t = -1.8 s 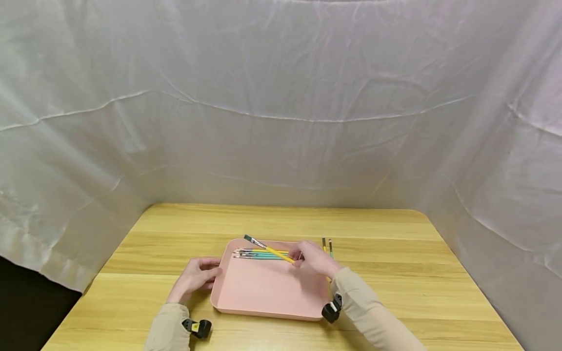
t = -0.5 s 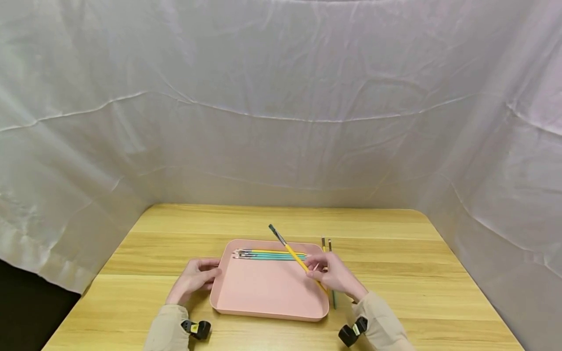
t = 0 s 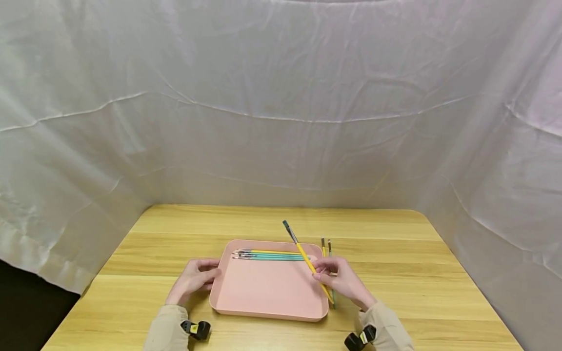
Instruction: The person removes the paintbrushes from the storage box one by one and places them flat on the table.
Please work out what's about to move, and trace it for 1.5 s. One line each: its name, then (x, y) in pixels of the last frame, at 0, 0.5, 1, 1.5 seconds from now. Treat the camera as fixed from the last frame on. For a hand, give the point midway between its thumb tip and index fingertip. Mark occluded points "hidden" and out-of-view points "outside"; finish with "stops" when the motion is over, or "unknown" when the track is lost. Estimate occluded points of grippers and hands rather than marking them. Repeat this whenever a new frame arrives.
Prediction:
thick yellow flat paintbrush: (308, 261) (316, 261) (322, 263) (336, 260)
right hand: (313, 272) (321, 273) (327, 273) (337, 269)

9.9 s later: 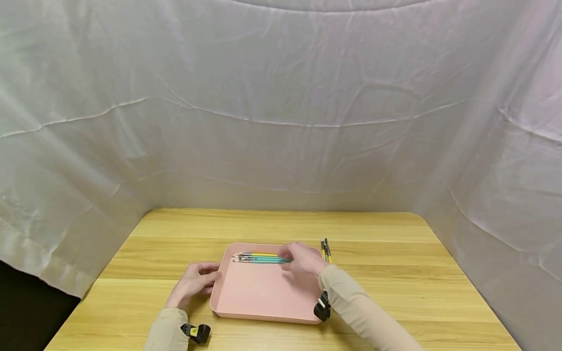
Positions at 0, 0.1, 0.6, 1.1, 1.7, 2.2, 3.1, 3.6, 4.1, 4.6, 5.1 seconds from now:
teal paintbrush with pale bristles: (271, 262) (271, 262) (271, 262) (271, 263) (272, 265) (272, 266) (271, 267) (272, 263) (276, 262) (285, 260) (294, 261)
right hand: (281, 263) (281, 264) (282, 265) (284, 265) (290, 266) (291, 270) (291, 270) (290, 268) (295, 269) (302, 270) (307, 274)

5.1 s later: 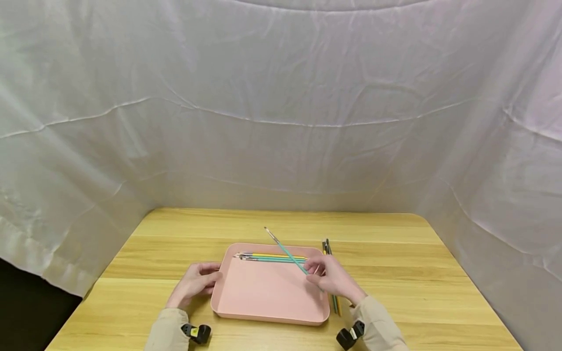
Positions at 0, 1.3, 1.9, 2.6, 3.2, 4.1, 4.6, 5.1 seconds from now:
teal paintbrush with pale bristles: (295, 261) (326, 264) (336, 264) (340, 269) (342, 270) stops
right hand: (307, 275) (333, 282) (342, 283) (346, 286) stops

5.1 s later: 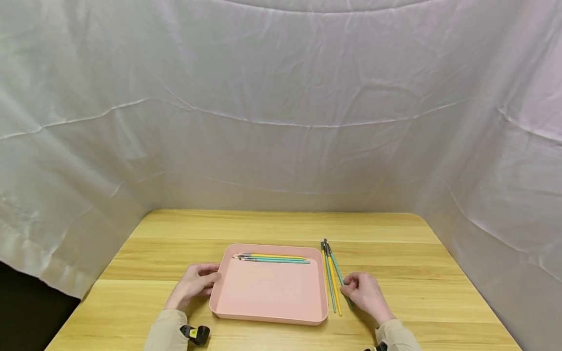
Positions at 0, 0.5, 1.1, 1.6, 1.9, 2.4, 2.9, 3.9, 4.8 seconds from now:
right hand: (344, 287) (336, 273) (294, 269) (287, 269) (287, 270) (287, 270) (288, 273) (288, 270) (301, 270)

